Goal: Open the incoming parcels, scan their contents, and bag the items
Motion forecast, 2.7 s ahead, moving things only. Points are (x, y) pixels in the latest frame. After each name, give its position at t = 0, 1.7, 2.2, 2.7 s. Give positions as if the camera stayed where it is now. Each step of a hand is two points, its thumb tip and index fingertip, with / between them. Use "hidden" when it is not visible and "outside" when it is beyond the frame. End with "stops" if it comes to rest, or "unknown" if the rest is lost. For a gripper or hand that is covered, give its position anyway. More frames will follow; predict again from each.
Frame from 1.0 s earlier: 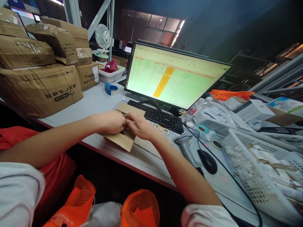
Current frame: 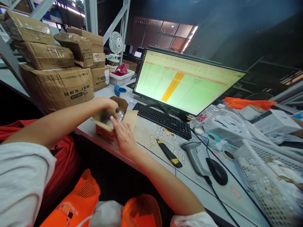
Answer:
small brown cardboard box: (111, 123) (131, 132) (136, 126) (139, 118)
right hand: (116, 134)/(109, 118) (133, 134)/(134, 105) (135, 123)/(137, 99) (157, 107)/(150, 104)

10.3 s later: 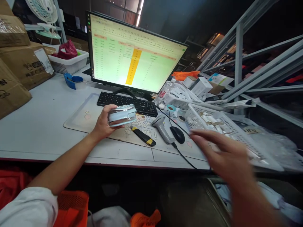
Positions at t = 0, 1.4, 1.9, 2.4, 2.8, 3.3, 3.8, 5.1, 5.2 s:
clear zip pouch with 'beauty' logo: (122, 116) (114, 132) (115, 133) (112, 134) (111, 135) (110, 130) (102, 129) (99, 126) (97, 126)
beige adhesive bra: hidden hidden hidden hidden hidden hidden hidden (129, 105) (135, 101)
left hand: (125, 128)/(117, 107) (118, 120)/(120, 117) (122, 122)/(115, 122) (120, 123)/(113, 121) (120, 124)/(113, 122) (121, 119)/(114, 118) (111, 113)/(103, 116) (100, 102)/(92, 114) (100, 103)/(92, 114)
right hand: (174, 132)/(172, 130) (124, 117)/(121, 116) (128, 120)/(125, 121) (126, 123)/(125, 125) (125, 126)/(128, 129) (125, 122)/(122, 122) (123, 127)/(122, 127) (137, 104)/(134, 102) (141, 104)/(138, 101)

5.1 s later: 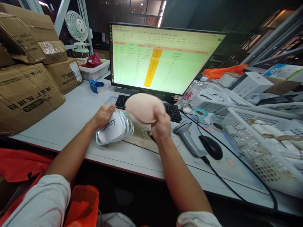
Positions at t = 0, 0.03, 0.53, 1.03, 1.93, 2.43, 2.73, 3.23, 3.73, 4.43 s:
beige adhesive bra: (144, 108) (152, 104) (145, 105) (146, 119) (141, 116) (134, 110) (133, 107) (131, 105) (142, 111) (137, 114)
left hand: (115, 104)/(108, 116) (115, 105)/(108, 116) (140, 158)/(169, 160) unknown
right hand: (154, 107)/(150, 105) (158, 106)/(155, 104) (152, 117)/(155, 114) (156, 113)/(155, 113) (143, 118)/(142, 110) (152, 117)/(151, 118) (155, 114)/(153, 112) (156, 111)/(151, 107) (158, 109)/(142, 103) (141, 119)/(147, 106)

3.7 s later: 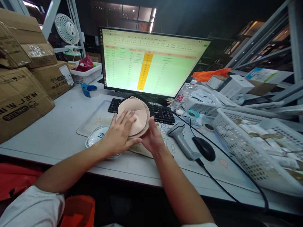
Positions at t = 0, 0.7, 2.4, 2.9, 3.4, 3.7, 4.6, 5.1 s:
clear zip pouch with 'beauty' logo: (101, 141) (101, 141) (115, 135) (115, 135) (110, 138) (111, 137) (105, 123) (105, 124)
left hand: (142, 138)/(139, 120) (123, 111)/(118, 107) (115, 145)/(111, 124) (114, 142)/(111, 123) (100, 145)/(107, 125) (104, 149)/(101, 124) unknown
right hand: (150, 115)/(134, 108) (133, 124)/(140, 110) (122, 131)/(117, 129) (113, 146)/(114, 128) (122, 139)/(121, 142) (124, 133)/(121, 130) (114, 141)/(116, 136) (118, 140)/(115, 137)

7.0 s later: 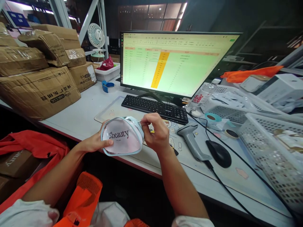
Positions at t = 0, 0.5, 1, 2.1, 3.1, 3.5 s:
clear zip pouch with 'beauty' logo: (122, 137) (113, 142) (114, 152) (133, 183) (140, 137) (140, 137)
left hand: (113, 142)/(115, 124) (100, 144)/(106, 121) (93, 150)/(103, 124) (118, 171)/(132, 143) (137, 107)/(134, 101) unknown
right hand: (143, 122)/(141, 123) (139, 128)/(135, 130) (137, 145)/(129, 143) (132, 147)/(126, 146) (211, 146)/(215, 140) (211, 148)/(214, 143)

